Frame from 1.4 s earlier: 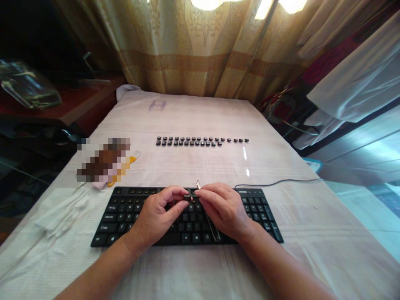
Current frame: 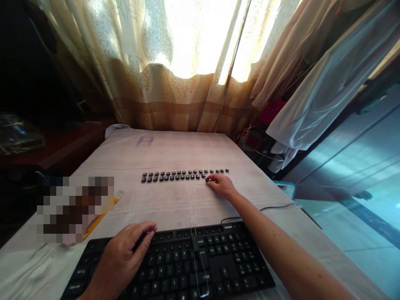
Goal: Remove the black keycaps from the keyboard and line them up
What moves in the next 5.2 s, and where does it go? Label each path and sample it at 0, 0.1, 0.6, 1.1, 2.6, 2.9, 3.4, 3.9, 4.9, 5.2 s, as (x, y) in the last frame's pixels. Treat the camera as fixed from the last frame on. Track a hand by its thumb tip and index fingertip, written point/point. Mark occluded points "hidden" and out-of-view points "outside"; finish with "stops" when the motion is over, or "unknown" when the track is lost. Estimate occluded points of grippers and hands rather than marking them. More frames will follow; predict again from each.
wire keycap puller with black handle: (196, 245) (196, 245) (196, 245) (196, 245) (211, 209) (226, 219) (217, 229) (217, 237) (209, 238) (209, 231)
right hand: (209, 182)/(206, 179) (210, 181)/(206, 178) (211, 177)/(208, 174) (212, 178)/(209, 174) (209, 220)/(206, 216) (213, 227)/(211, 224) (206, 235)/(208, 230) (205, 239)/(209, 238) (201, 243)/(201, 245) (201, 241)/(203, 241)

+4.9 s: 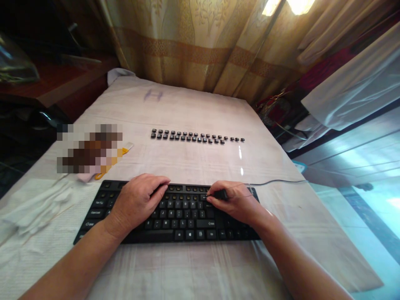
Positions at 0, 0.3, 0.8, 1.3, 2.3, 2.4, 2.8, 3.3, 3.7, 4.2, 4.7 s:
wire keycap puller with black handle: (221, 194) (220, 189) (221, 191) (225, 194) (236, 182) (233, 183) (215, 190) (211, 200) (217, 196) (204, 223) (202, 218)
wide black keycap: (205, 197) (205, 197) (205, 197) (205, 197) (212, 191) (209, 194) (187, 204) (186, 197) (185, 194) (181, 192) (185, 197)
left hand: (166, 186)/(169, 183) (166, 186)/(168, 183) (165, 186)/(168, 182) (166, 186)/(168, 182) (167, 189)/(171, 183) (172, 194)/(176, 187) (185, 208)/(185, 197) (181, 202)/(183, 193) (178, 198)/(179, 190) (176, 196)/(178, 188) (180, 200)/(183, 192)
right hand: (208, 198)/(209, 199) (208, 196)/(210, 196) (208, 195)/(210, 195) (211, 196)/(213, 194) (225, 181)/(223, 183) (219, 184)/(219, 186) (195, 197)/(201, 193) (195, 200)/(198, 195) (202, 194)/(204, 193) (202, 208)/(193, 208) (191, 202)/(186, 191)

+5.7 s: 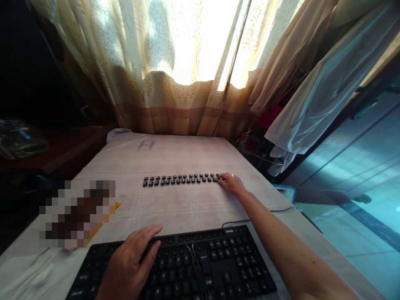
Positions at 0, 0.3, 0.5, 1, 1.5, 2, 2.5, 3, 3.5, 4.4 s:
wire keycap puller with black handle: (199, 271) (199, 271) (199, 271) (199, 271) (199, 271) (199, 271) (199, 271) (203, 280) (234, 255) (214, 229)
left hand: (157, 245)/(160, 229) (158, 244)/(161, 229) (157, 245)/(161, 229) (161, 246)/(164, 231) (166, 246)/(167, 236) (158, 243)/(158, 238) (176, 256)/(183, 246) (182, 254)/(185, 255) (217, 239)/(210, 234) (169, 233)/(170, 232)
right hand: (219, 181)/(217, 178) (219, 181)/(216, 178) (220, 181)/(217, 177) (224, 189)/(219, 185) (236, 210)/(230, 208) (227, 217)/(222, 215) (226, 218)/(221, 215) (233, 221)/(227, 217) (220, 254)/(214, 238) (206, 239)/(206, 242)

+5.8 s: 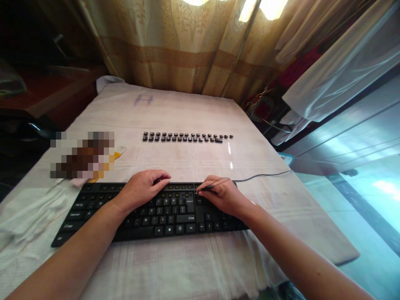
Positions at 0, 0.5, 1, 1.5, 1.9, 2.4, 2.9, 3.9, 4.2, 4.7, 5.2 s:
wire keycap puller with black handle: (209, 187) (208, 186) (210, 187) (226, 174) (224, 175) (220, 186) (220, 189) (246, 161) (232, 174) (232, 173) (233, 170)
small black keycap: (199, 195) (199, 195) (199, 195) (205, 183) (205, 185) (201, 191) (198, 191) (195, 184) stops
left hand: (169, 180)/(170, 181) (168, 180)/(170, 181) (168, 180)/(170, 181) (168, 180)/(170, 181) (179, 187)/(180, 183) (199, 193)/(201, 189) (196, 195)/(196, 189) (194, 185)/(192, 184) (194, 186)/(192, 185) (195, 186)/(190, 185) (195, 188)/(193, 187)
right hand: (199, 191)/(195, 195) (198, 191)/(196, 193) (201, 190)/(197, 194) (214, 176)/(210, 180) (213, 178)/(209, 182) (208, 189)/(204, 192) (207, 193)/(203, 192) (239, 168)/(236, 169) (237, 179)/(236, 188) (238, 177)/(238, 182) (208, 191)/(204, 180)

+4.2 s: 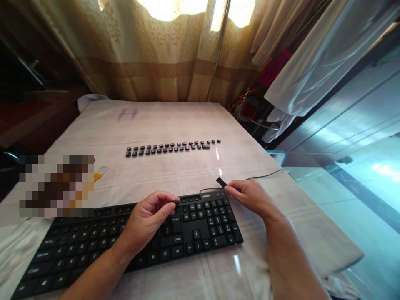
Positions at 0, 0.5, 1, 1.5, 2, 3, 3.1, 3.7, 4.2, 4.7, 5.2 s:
wire keycap puller with black handle: (221, 182) (222, 180) (221, 178) (221, 178) (221, 178) (221, 178) (221, 178) (221, 178) (222, 177) (226, 170) (220, 176)
small black keycap: (176, 203) (174, 202) (177, 204) (182, 210) (215, 151) (212, 145) stops
left hand: (176, 204)/(176, 202) (176, 204)/(173, 203) (177, 206)/(177, 204) (180, 210)/(180, 210) (177, 209)/(180, 209) (177, 208)/(180, 209) (177, 208)/(180, 209) (177, 208)/(180, 208) (177, 208)/(180, 208) (177, 213)/(181, 211) (148, 207)/(151, 199)
right hand: (226, 187)/(227, 196) (228, 185)/(229, 190) (192, 207)/(187, 196) (184, 215)/(180, 209) (216, 154)/(214, 152) (214, 148)/(213, 146) (214, 148)/(213, 146) (217, 149)/(216, 146) (221, 182)/(224, 179) (224, 176)/(223, 172) (214, 185)/(213, 177)

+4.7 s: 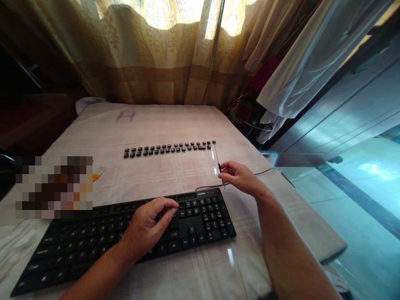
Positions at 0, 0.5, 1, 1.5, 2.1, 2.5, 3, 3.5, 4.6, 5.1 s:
wire keycap puller with black handle: (220, 168) (213, 173) (200, 177) (193, 183) (184, 192) (182, 199) (189, 196) (190, 196) (201, 186) (191, 203)
small black keycap: hidden hidden (190, 206) (190, 206) (190, 206) (190, 206) (190, 206) (190, 206) (189, 202) (178, 221)
left hand: (173, 209)/(177, 208) (145, 204)/(148, 197) (167, 259)/(168, 201) unknown
right hand: (218, 175)/(218, 171) (209, 183)/(207, 175) (195, 185)/(198, 183) (190, 192)/(190, 190) (185, 199)/(184, 201) (185, 201)/(182, 202) (190, 201)/(187, 201) (187, 201)/(188, 206) (192, 194)/(191, 197) (182, 212)/(179, 216)

